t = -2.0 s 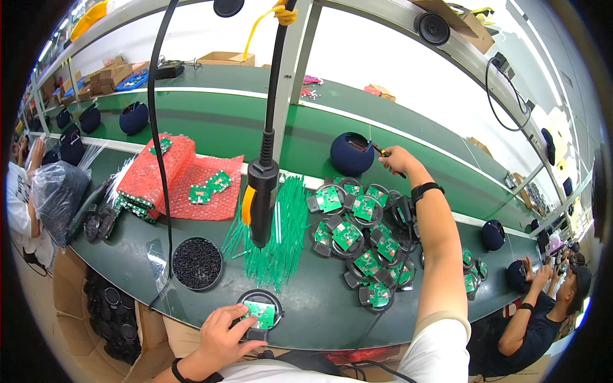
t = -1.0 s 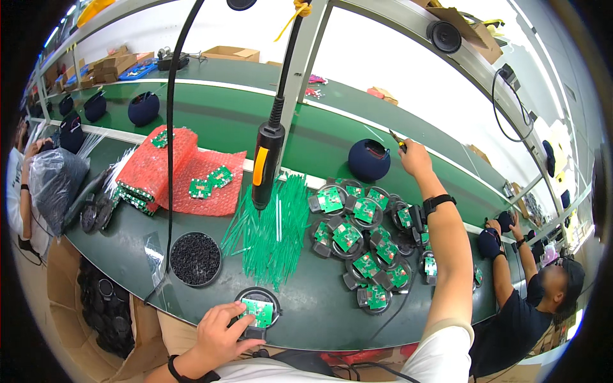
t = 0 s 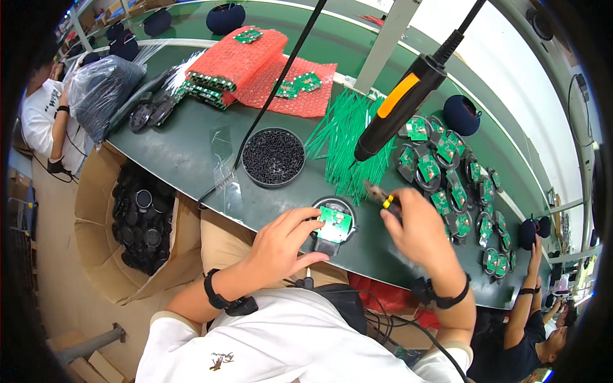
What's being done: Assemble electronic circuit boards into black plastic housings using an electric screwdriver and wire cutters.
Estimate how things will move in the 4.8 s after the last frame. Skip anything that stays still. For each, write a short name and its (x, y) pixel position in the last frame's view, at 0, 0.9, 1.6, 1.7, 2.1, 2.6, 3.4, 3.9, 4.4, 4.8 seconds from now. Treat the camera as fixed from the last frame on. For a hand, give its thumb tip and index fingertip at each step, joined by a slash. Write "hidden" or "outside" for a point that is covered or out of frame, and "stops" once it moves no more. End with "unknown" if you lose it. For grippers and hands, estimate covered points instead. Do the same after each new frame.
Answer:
black and yellow wire cutters: (386, 200) (379, 214) (381, 220) stops
black and orange electric screwdriver: (400, 105) (400, 105) (388, 92) (387, 103) (415, 143) (413, 145) (425, 159) (414, 159) (408, 158) (396, 161)
left hand: (324, 260)/(321, 224) (323, 259)/(322, 228) (282, 162)/(280, 157) (283, 161)/(279, 156) (286, 159)/(282, 154) (308, 199)/(312, 193) (323, 217)/(327, 206) (325, 224)/(331, 204) stops
right hand: (387, 213)/(397, 197) (376, 228)/(390, 207) (369, 105)/(378, 79) (365, 121)/(374, 92) (376, 165)/(370, 127) (472, 153)/(372, 127) (378, 163)/(367, 146) (356, 157)/(357, 145) (349, 158)/(353, 146) (331, 162)/(341, 161)

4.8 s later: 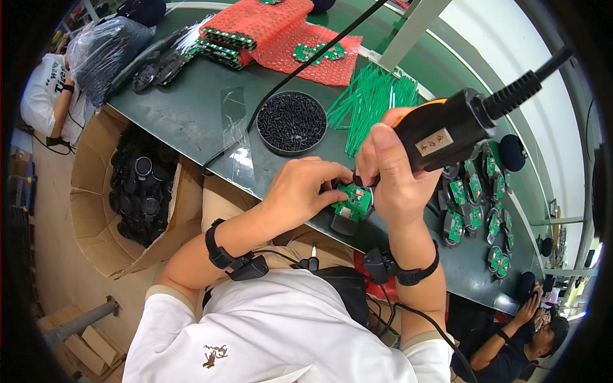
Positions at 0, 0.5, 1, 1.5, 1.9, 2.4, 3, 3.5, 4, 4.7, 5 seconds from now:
black and yellow wire cutters: (401, 200) (401, 200) (401, 200) (401, 200) (401, 200) (401, 200) (401, 200) (401, 200) (404, 207) (473, 64) (433, 38)
black and orange electric screwdriver: (436, 136) (428, 131) (428, 28) stops
black housing with green circuit board: (352, 203) (354, 199) (357, 184) (376, 213) (378, 212) (522, 186) hidden hidden hidden hidden hidden
left hand: (341, 197)/(348, 178) (344, 208)/(349, 175) (348, 200)/(354, 177) (363, 223)/(372, 200) (365, 226)/(374, 197) (326, 196)/(333, 190) (325, 191)/(332, 186) (332, 197)/(337, 190) (327, 195)/(333, 189) (318, 195)/(327, 189) (312, 196)/(322, 190)
right hand: (370, 126)/(379, 127) (373, 125)/(376, 122) (398, 191)/(426, 154) (391, 221)/(395, 204) (403, 221)/(410, 205) (526, 202)/(528, 203) (518, 249)/(519, 251) (523, 191)/(523, 188) (396, 228)/(410, 222) (471, 63)/(463, 70) (429, 42)/(429, 51)

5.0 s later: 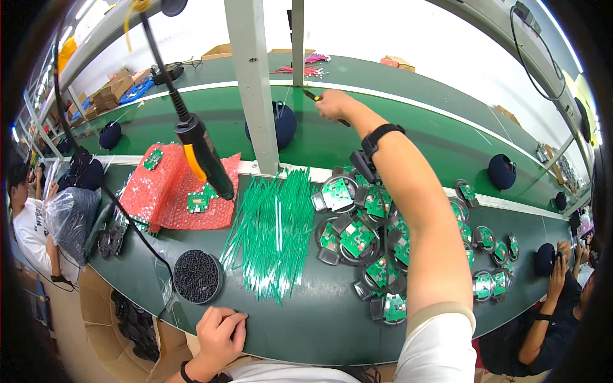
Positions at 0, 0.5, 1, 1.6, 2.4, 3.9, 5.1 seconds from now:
black and yellow wire cutters: (317, 99) (310, 106) (320, 109) (332, 106) (341, 101) (266, 193) (256, 222)
left hand: (241, 322)/(243, 317) (238, 323)/(241, 317) (240, 323)/(241, 318) (241, 323)/(242, 318) (249, 327)/(249, 321) (254, 316)/(250, 314) (206, 300)/(201, 292)
right hand: (316, 105)/(323, 113) (309, 115)/(316, 118) (313, 116)/(324, 120) (335, 111)/(340, 109) (344, 107)/(346, 103) (277, 195)/(281, 180) (293, 218)/(298, 207)

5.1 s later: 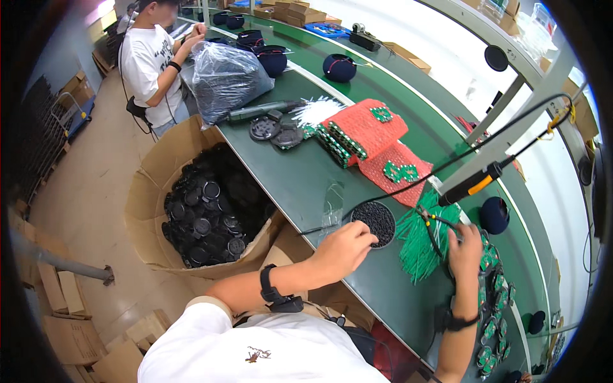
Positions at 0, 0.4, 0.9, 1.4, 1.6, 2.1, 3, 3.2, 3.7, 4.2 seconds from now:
round black plastic housing: (287, 137) (296, 130) (377, 260) (395, 266) (393, 274) (384, 276) (394, 265) (394, 265) (394, 265) (391, 272)
green circuit board: (394, 172) (394, 172) (394, 172) (394, 172) (394, 172) (390, 170) (381, 271) (402, 290) (391, 292) (391, 277)
left hand: (366, 245)/(372, 237) (299, 143)/(297, 133) (359, 246)/(359, 239) (371, 253)/(378, 243) (383, 226)/(390, 219) (386, 173)/(393, 160) (377, 268)/(385, 241) (391, 286)/(394, 268) (386, 293)/(391, 281) (371, 298)/(390, 262)
right hand: (452, 234)/(458, 229) (413, 269)/(416, 271) (402, 277)/(405, 264) (402, 277)/(411, 266) (387, 297)/(396, 285) (369, 303)/(380, 289) (390, 297)/(407, 272) (390, 306)/(413, 277) (397, 295)/(404, 282) (397, 281)/(403, 269)

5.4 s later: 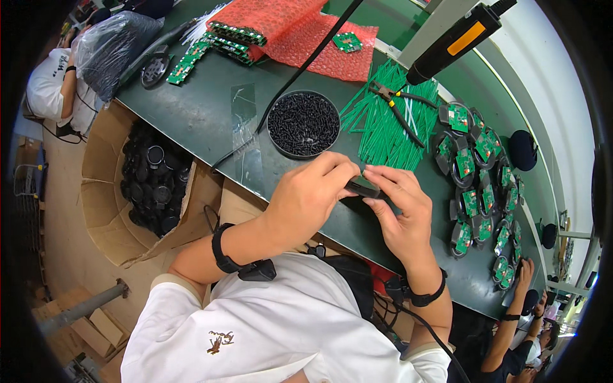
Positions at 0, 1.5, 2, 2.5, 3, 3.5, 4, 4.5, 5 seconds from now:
black and orange electric screwdriver: (455, 43) (455, 43) (455, 43) (455, 43) (455, 43) (464, 107) (493, 162) (488, 173) (459, 170)
round black plastic housing: (361, 188) (364, 187) (343, 193) (342, 191) (349, 199) stops
green circuit board: (360, 180) hidden (344, 195) (341, 195) (350, 198) stops
left hand: (347, 189)/(353, 171) (348, 187)/(355, 170) (332, 242)/(339, 198) (334, 238)/(338, 199) (320, 136)/(316, 127) (315, 117)/(313, 113) (337, 183)/(343, 175) (342, 190)/(348, 177) (341, 198)/(351, 175)
right hand: (366, 199)/(368, 172) (365, 200)/(368, 175) (355, 207)/(357, 177) (357, 207)/(354, 185) (436, 139)/(458, 118) (409, 112)/(419, 81) (435, 153)/(436, 117) (400, 154)/(417, 121) (374, 144)/(399, 123)

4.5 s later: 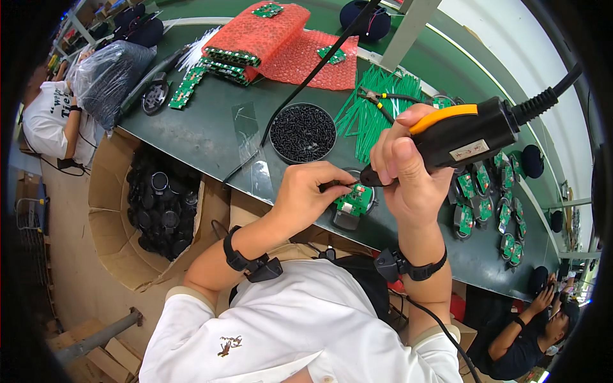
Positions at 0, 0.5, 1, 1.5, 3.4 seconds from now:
black and orange electric screwdriver: (454, 138) (437, 141) (427, 136) (415, 141) (426, 100)
right hand: (389, 143)/(400, 115) (366, 140)/(386, 120) (359, 139)/(379, 122) (344, 143)/(364, 132) (500, 169)/(499, 167)

